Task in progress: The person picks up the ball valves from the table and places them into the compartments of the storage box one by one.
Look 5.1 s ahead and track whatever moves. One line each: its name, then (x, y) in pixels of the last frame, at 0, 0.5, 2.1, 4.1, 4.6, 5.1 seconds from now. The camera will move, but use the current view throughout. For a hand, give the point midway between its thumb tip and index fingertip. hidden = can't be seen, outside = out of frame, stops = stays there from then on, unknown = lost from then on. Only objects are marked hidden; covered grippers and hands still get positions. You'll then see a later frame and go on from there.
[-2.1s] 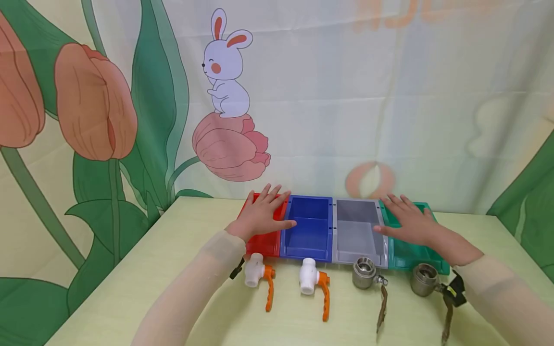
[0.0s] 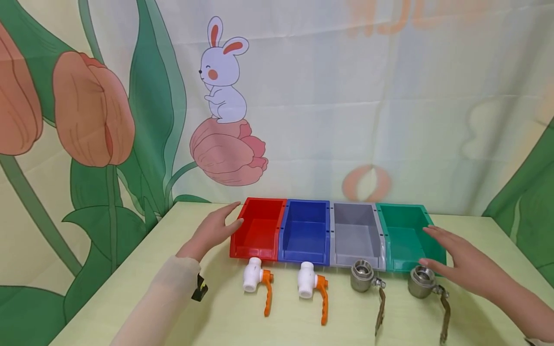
right hand: (399, 239) (414, 247) (409, 276) unknown

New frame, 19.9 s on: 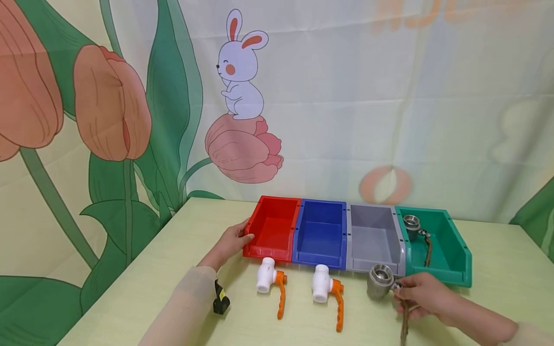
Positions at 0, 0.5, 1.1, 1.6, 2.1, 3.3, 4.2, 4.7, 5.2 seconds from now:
steel ball valve with brown handle: (383, 282) (387, 269) (385, 243) (385, 219) (383, 201) (367, 201) (364, 213) (363, 217) (362, 219)
right hand: (375, 280) (379, 264) (379, 238) (378, 215) (376, 200) (360, 199) (356, 212) (356, 219) (355, 221)

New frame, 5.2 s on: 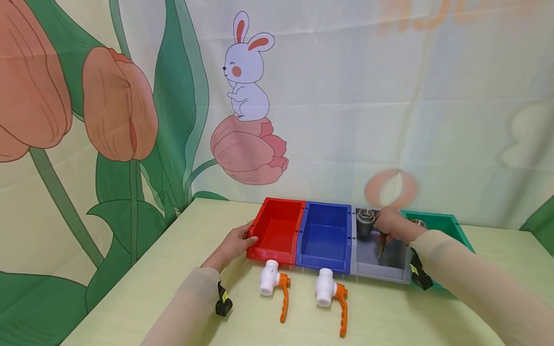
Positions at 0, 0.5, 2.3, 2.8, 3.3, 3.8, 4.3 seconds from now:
right hand: (360, 224) (360, 223) (360, 226) (357, 223) (358, 215) (358, 204) (356, 192)

